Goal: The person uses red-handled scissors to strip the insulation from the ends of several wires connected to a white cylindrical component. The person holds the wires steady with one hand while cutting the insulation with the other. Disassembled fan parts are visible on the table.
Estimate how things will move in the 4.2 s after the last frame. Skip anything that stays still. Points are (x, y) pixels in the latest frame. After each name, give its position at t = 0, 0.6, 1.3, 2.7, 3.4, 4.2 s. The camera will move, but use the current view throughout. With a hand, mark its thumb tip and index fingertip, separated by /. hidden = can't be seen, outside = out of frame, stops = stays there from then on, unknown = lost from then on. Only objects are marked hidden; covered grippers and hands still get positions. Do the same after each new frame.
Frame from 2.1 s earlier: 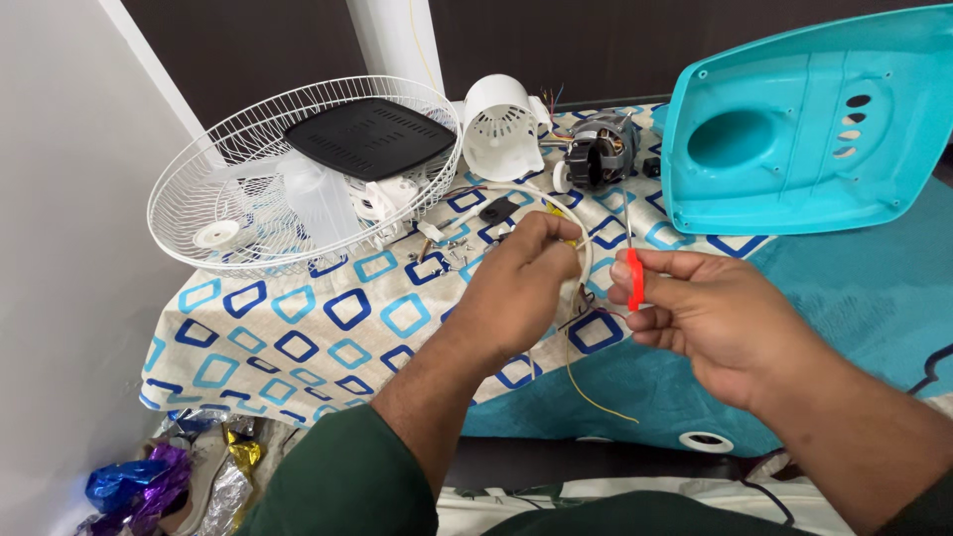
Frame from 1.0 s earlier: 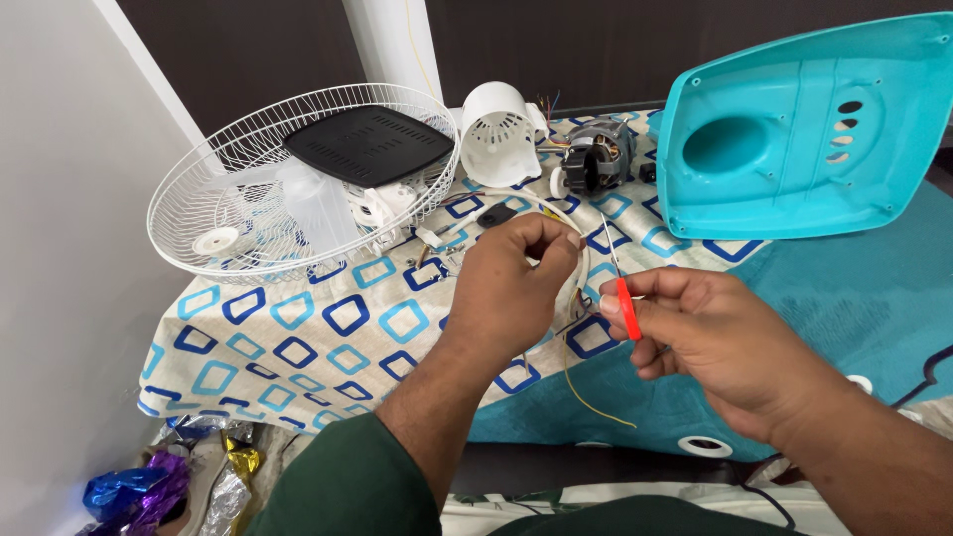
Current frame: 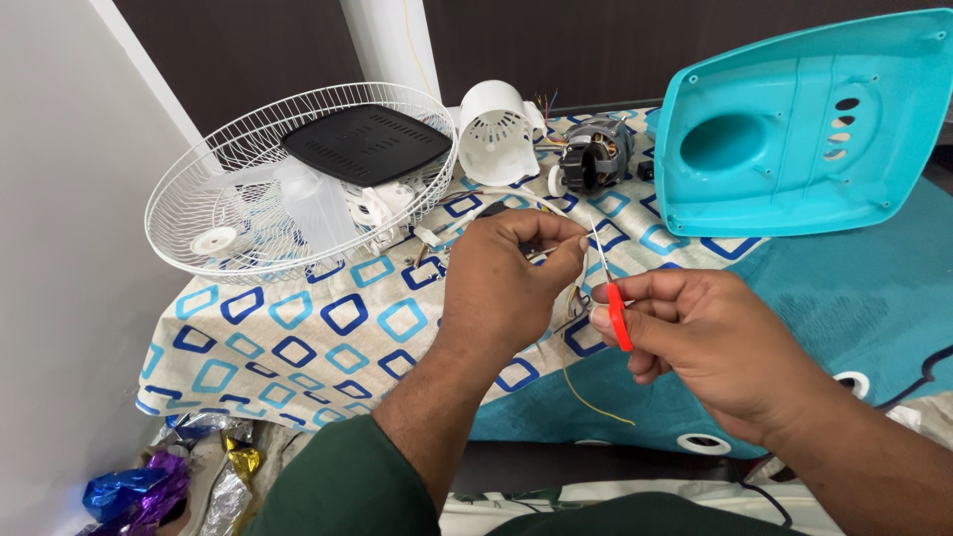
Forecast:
red-handled scissors: (614, 295) (614, 293) (606, 314) (596, 315) (612, 310) (600, 315)
white cylindrical capacitor with wires: (563, 246) (563, 245) (568, 260) (547, 254) (534, 241) (540, 350)
left hand: (585, 245)/(580, 242) (585, 245)/(580, 241) (592, 257)/(584, 254) (575, 250)/(564, 257) (562, 227)/(551, 235) (554, 225)/(573, 235)
right hand: (604, 311)/(594, 311) (604, 306)/(591, 307) (588, 315)/(587, 347) (583, 300)/(579, 353) (593, 292)/(591, 332) (571, 320)/(577, 327)

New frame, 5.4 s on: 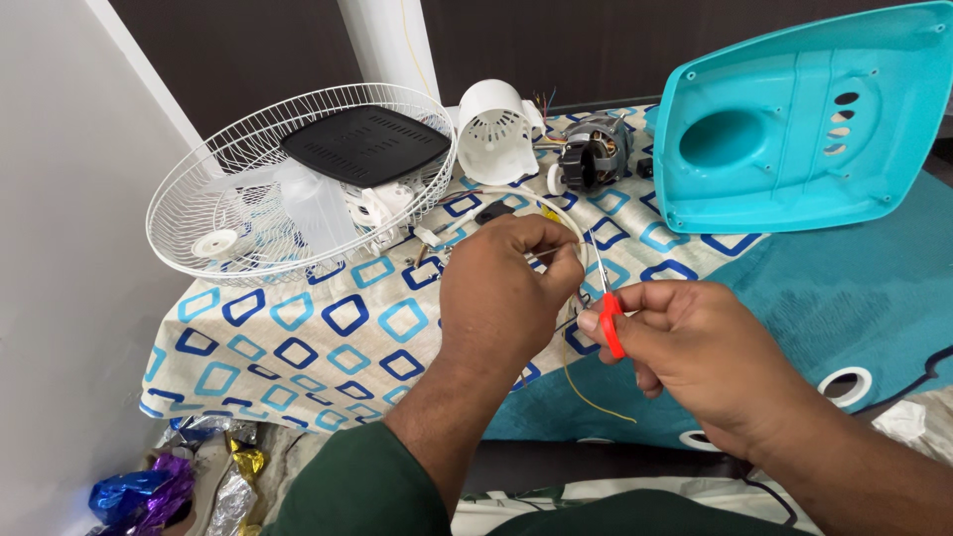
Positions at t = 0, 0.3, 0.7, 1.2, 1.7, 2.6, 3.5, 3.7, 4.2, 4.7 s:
red-handled scissors: (609, 305) (610, 305) (620, 301) (621, 297) (654, 274) (677, 232) (733, 205) (641, 266) (604, 316) (618, 303)
white cylindrical capacitor with wires: (551, 253) (550, 253) (543, 249) (546, 249) (553, 264) (544, 278) (520, 356) (540, 352) (567, 319) (580, 309)
left hand: (573, 255)/(568, 253) (573, 254)/(567, 252) (568, 249)/(563, 247) (574, 248)/(567, 240) (586, 265)/(581, 258) (590, 270)/(586, 274) (562, 261)/(578, 273) (548, 239)/(567, 247) (530, 232)/(550, 224) (574, 257)/(589, 246)
right hand: (593, 315)/(589, 324) (597, 311)/(591, 317) (603, 312)/(597, 321) (600, 296)/(596, 316) (623, 279)/(629, 266) (634, 253)/(655, 232) (684, 217)/(711, 205) (609, 283)/(619, 271) (575, 330)/(582, 318) (594, 312)/(592, 310)

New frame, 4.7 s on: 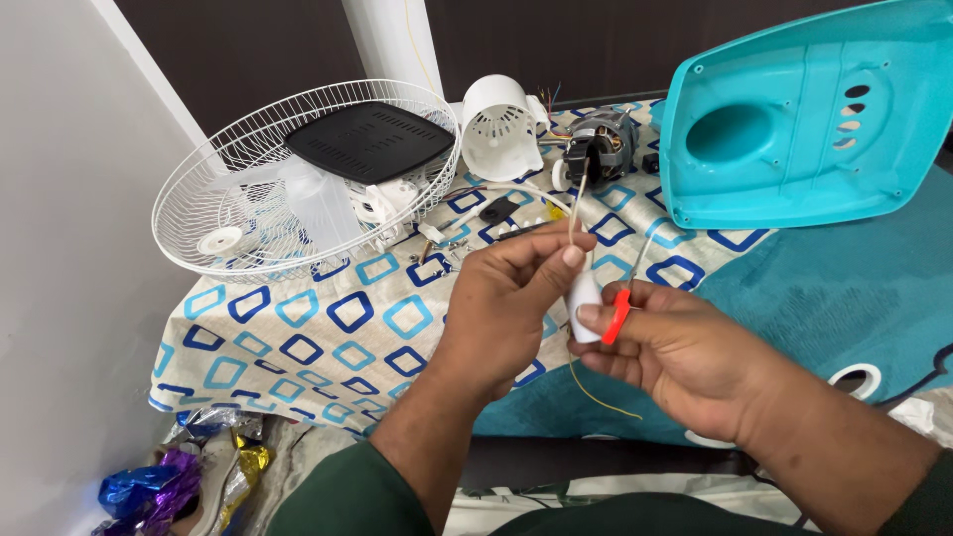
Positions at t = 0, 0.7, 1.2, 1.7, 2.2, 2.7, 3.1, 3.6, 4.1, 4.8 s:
red-handled scissors: (622, 301) (605, 320) (599, 324) (613, 304) (607, 305) (609, 303) (610, 300) (613, 301) (617, 303) (621, 303)
white cylindrical capacitor with wires: (584, 307) (569, 323) (568, 327) (539, 336) (536, 342) (535, 342) (533, 340) (536, 334) stops
left hand: (578, 254)/(593, 244) (580, 265)/(496, 214) (580, 242)/(587, 260) (575, 242)/(581, 248) (577, 243)/(583, 247) (581, 247)/(588, 249) (581, 247)/(587, 251) (578, 238)/(588, 258) (582, 243)/(583, 262) (583, 244)/(585, 251)
right hand: (598, 310)/(596, 307) (574, 344)/(582, 326) (564, 347)/(572, 325) (577, 331)/(585, 320) (574, 326)/(576, 314) (574, 322)/(574, 321) (578, 320)/(578, 321) (580, 318)/(587, 332) (584, 319)/(598, 346) (581, 317)/(599, 340)

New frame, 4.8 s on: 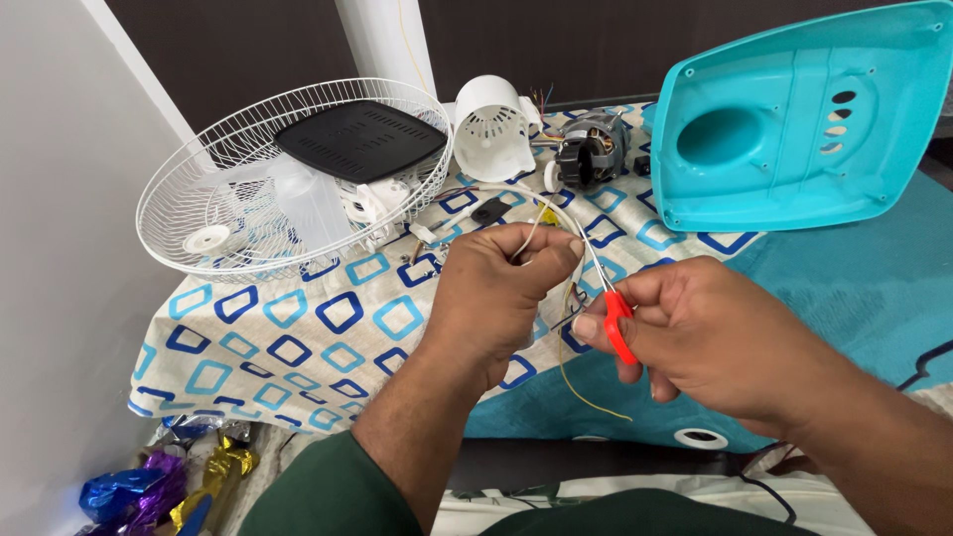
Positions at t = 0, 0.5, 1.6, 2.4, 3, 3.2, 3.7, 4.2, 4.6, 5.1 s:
red-handled scissors: (614, 304) (612, 302) (614, 305) (615, 302) (613, 306) (614, 311) (618, 302) (644, 270) (606, 327) (624, 290)
white cylindrical capacitor with wires: (533, 331) (533, 329) (530, 332) (531, 333) (534, 335) (532, 337) (532, 336) (497, 255) (540, 339) (543, 343)
left hand: (575, 245)/(577, 252) (579, 246)/(578, 253) (573, 248)/(578, 267) (577, 246)/(583, 263) (579, 242)/(583, 260) (577, 242)/(581, 260) (576, 244)/(579, 260) (542, 243)/(545, 258) (541, 228)/(553, 246) (565, 235)/(576, 247)
right hand: (573, 319)/(592, 341) (573, 318)/(589, 344) (573, 326)/(590, 342) (575, 318)/(594, 339) (587, 320)/(589, 344) (581, 324)/(589, 345) (585, 313)/(592, 346) (614, 262)/(608, 300) (579, 348)/(584, 310) (596, 304)/(588, 303)

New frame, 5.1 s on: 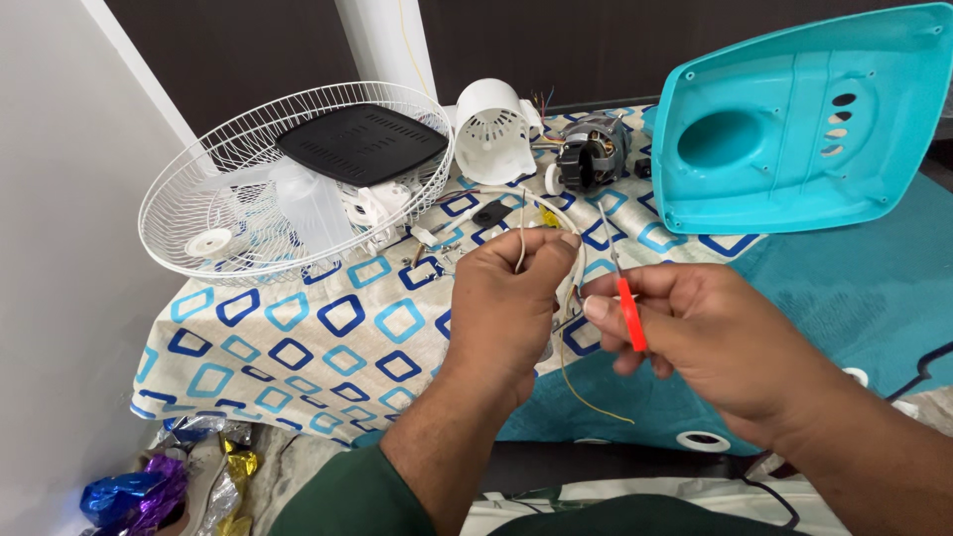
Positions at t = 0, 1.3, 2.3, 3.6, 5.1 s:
red-handled scissors: (625, 293) (630, 291) (626, 298) (676, 239) (679, 264)
white cylindrical capacitor with wires: (545, 347) (544, 349) (542, 349) (561, 365) (552, 350)
left hand: (567, 239)/(578, 250) (578, 241)/(582, 252) (577, 245)/(581, 253) (584, 261)/(593, 278) (586, 258)/(593, 273)
right hand: (598, 308)/(590, 306) (607, 304)/(601, 321) (600, 314)/(598, 321) (625, 243)/(655, 244) (634, 257)/(635, 279)

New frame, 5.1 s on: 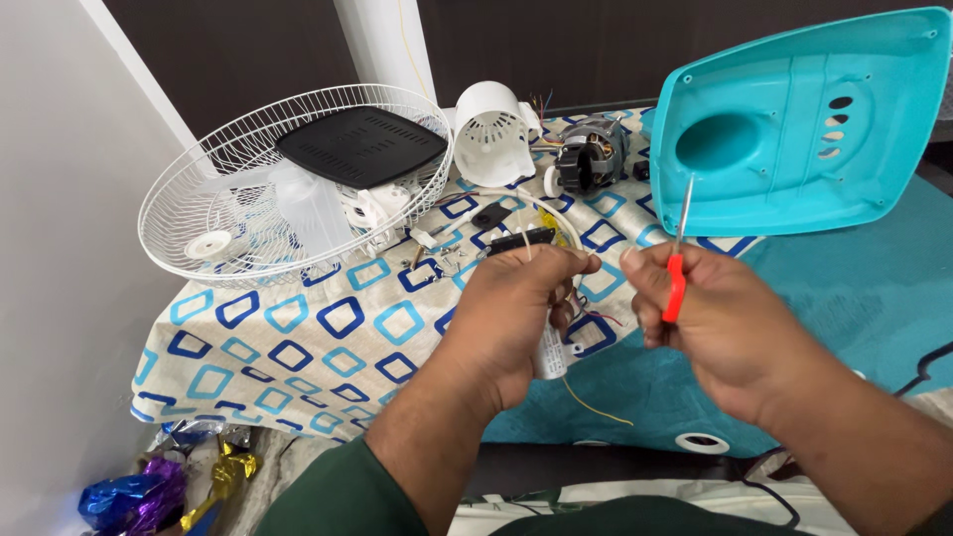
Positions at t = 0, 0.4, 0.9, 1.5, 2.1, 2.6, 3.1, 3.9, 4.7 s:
red-handled scissors: (676, 265) (655, 303) (624, 296) (618, 303) (621, 282) (641, 313) (621, 315) stops
white cylindrical capacitor with wires: (549, 351) (552, 340) (537, 381) (529, 393) (531, 384) (535, 342) (531, 353) (530, 351) (533, 345)
left hand: (583, 260)/(590, 274) (573, 253)/(579, 272) (633, 329)/(632, 281) (629, 352)/(619, 287) (627, 329)/(628, 285) (561, 258)/(571, 273) (582, 260)/(589, 272) (584, 267)/(586, 272) (582, 258)/(582, 277)
right hand: (631, 258)/(633, 280) (612, 285)/(610, 322) (590, 316)/(607, 324) (583, 337)/(582, 320) (613, 310)/(583, 290) (622, 330)/(607, 321) (614, 340)/(592, 321) (610, 334)/(605, 334) (611, 338)/(611, 343)

